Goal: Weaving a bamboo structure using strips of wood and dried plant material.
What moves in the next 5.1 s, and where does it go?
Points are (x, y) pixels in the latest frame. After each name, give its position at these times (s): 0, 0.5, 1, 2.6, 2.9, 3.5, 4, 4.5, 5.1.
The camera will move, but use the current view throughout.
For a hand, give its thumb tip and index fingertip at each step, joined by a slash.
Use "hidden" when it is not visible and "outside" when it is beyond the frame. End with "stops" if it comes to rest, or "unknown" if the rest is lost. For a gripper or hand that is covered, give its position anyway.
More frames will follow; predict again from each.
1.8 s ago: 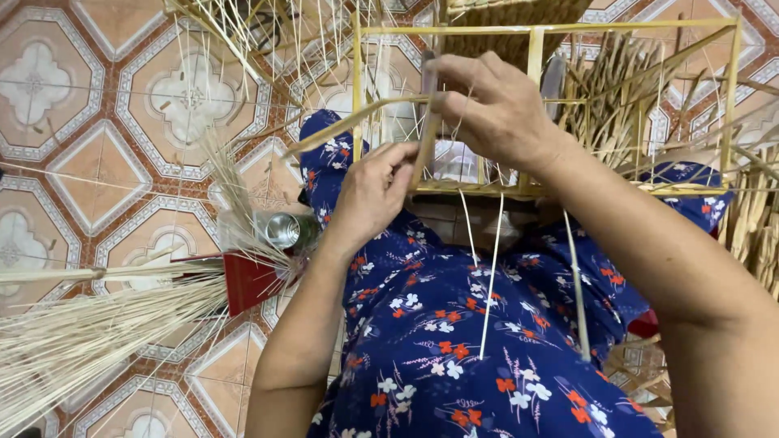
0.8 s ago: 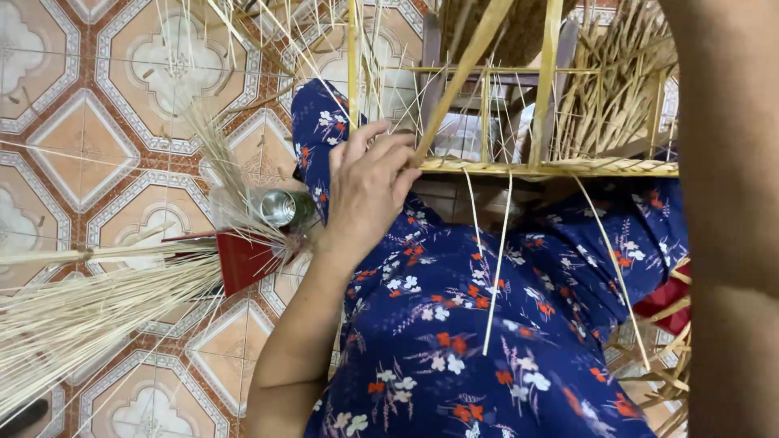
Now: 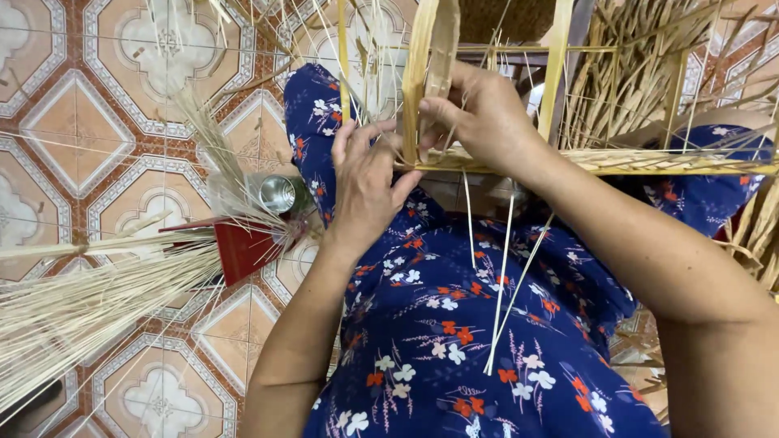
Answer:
yellow rectangular basket frame with thin bamboo ribs: (555, 67) (555, 69) (556, 71) (537, 69) (537, 73) (543, 73) (545, 72) (548, 66) (551, 65)
flat dried plant fibre strip: (428, 30) (430, 33) (377, 88) (556, 106) (404, 31) (447, 64) (470, 57) (451, 65) (442, 86)
left hand: (419, 173)/(408, 147) (417, 174)/(403, 143) (411, 173)/(411, 158) (428, 177)/(422, 160) (420, 142)/(409, 142) (428, 171)/(420, 146) (431, 172)/(423, 156) (428, 172)/(412, 148) (427, 164)/(411, 149)
right hand: (424, 99)/(422, 100) (429, 104)/(428, 104) (444, 141)/(446, 113) (742, 110)/(742, 121) outside outside (480, 8)/(465, 18) (451, 78)/(455, 84) (441, 94)/(436, 95)

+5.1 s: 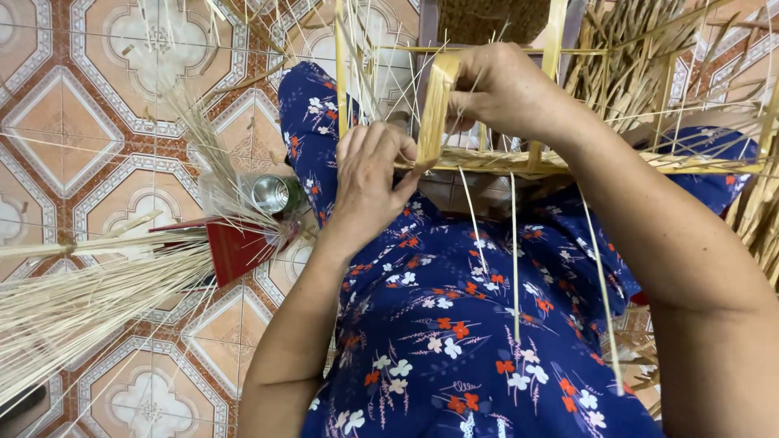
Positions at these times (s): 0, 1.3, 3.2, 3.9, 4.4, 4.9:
flat dried plant fibre strip: (438, 88) (506, 276) (497, 57) (464, 74) (440, 90) (447, 103)
left hand: (423, 166)/(406, 151) (422, 156)/(412, 155) (440, 179)/(430, 163) (438, 177)/(426, 151) (430, 163)/(423, 164) (425, 149)/(421, 162)
right hand: (437, 95)/(432, 96) (610, 367)/(606, 380) outside/(523, 4) (474, 62)/(471, 88) (449, 117)/(455, 118) (440, 202)/(443, 188)

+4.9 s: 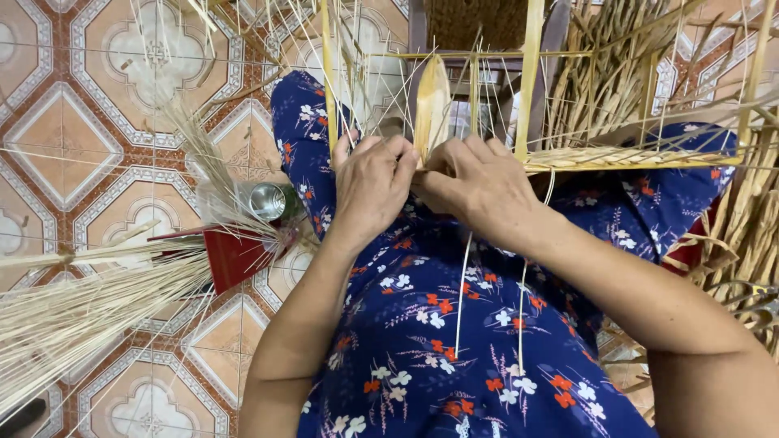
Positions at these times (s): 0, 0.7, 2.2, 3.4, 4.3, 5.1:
flat dried plant fibre strip: (432, 103) hidden (477, 55) (461, 99) (532, 238) (476, 110)
left hand: (413, 149)/(410, 162) (428, 170)/(434, 166) (438, 171)/(428, 149) (437, 158)/(427, 155) (436, 155)/(420, 159) (448, 151)/(443, 148)

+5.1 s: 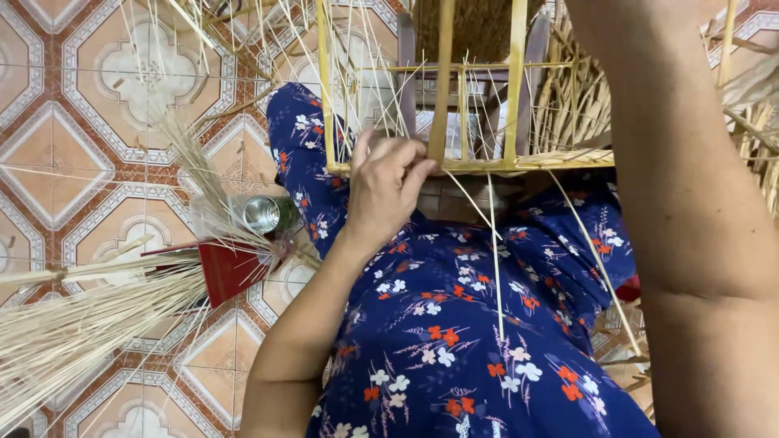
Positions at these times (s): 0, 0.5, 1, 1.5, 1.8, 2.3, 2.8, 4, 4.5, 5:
flat dried plant fibre strip: (455, 120) (428, 64) (458, 57) (453, 100) (442, 118) (433, 118) (433, 121) (501, 101) (429, 50) (480, 70)
left hand: (432, 160)/(428, 158) (434, 154)/(431, 151) (445, 167)/(424, 168) (441, 176)/(431, 159) (430, 175)/(416, 147) (426, 151)/(417, 160) (425, 151)/(415, 160) (446, 175)/(442, 164) (443, 151)/(435, 163) (453, 178)/(439, 157)

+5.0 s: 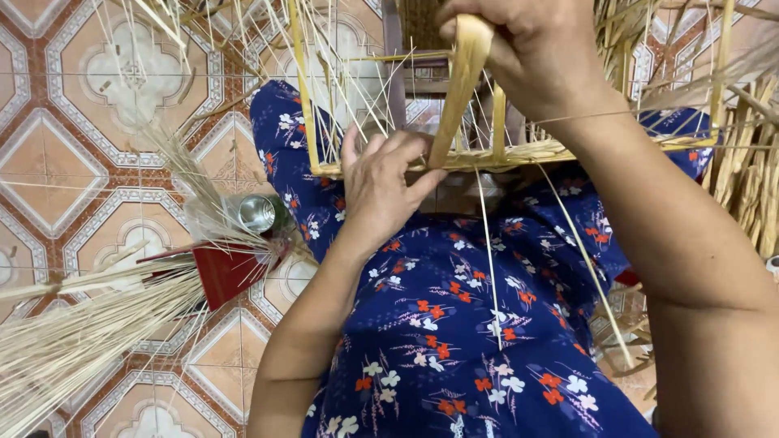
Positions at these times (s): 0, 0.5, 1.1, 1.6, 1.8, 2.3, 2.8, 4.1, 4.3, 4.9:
flat dried plant fibre strip: (465, 67) (459, 113) (449, 131) (442, 123) (441, 121) (512, 228) (501, 229) (372, 93) (392, 67) (478, 93)
left hand: (444, 178)/(430, 156) (441, 178)/(427, 160) (436, 185)/(433, 159) (437, 160)/(430, 162) (435, 159)/(429, 163) (441, 161)/(422, 164) (444, 181)/(451, 167) (434, 144)/(424, 159) (434, 143)/(426, 159) (453, 174)/(444, 162)
right hand: (454, 24)/(456, 28) (451, 90)/(449, 100) (446, 116)/(441, 121) (506, 165)/(501, 154) (458, 189)/(447, 170) (606, 306)/(597, 295) (593, 322)/(574, 314) (459, 134)/(442, 127) (450, 133)/(420, 116) (480, 70)/(475, 76)

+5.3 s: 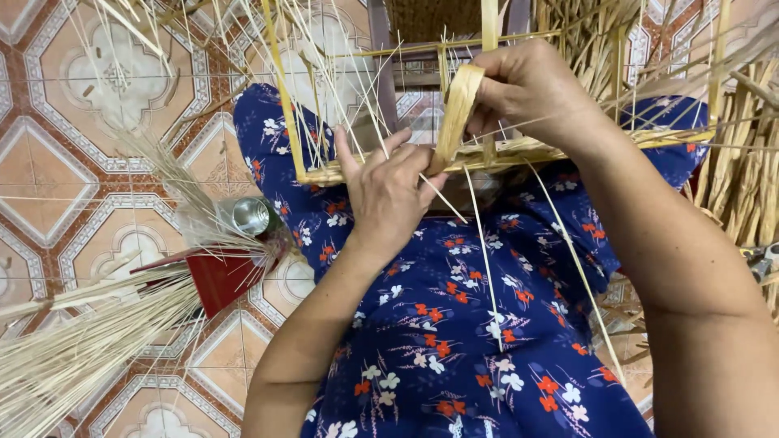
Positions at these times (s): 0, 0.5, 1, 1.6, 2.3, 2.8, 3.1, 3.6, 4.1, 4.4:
flat dried plant fibre strip: (460, 100) (445, 127) (426, 126) (425, 128) (457, 235) (503, 244) (481, 259) (449, 54) (462, 111) (455, 122)
left hand: (446, 178)/(430, 167) (436, 180)/(422, 152) (434, 156)/(417, 170) (427, 155)/(419, 158) (432, 153)/(420, 159) (437, 155)/(443, 161) (439, 183)/(440, 165) (448, 140)/(435, 154) (451, 179)/(436, 160) (451, 178)/(434, 149)
right hand: (459, 82)/(456, 102) (449, 114)/(442, 115) (540, 198)/(528, 195) (465, 179)/(443, 183) (478, 209)/(459, 206) (489, 232)/(482, 253) (466, 235)/(445, 245) (478, 127)/(456, 95) (459, 99)/(457, 98) (461, 103)/(453, 116)

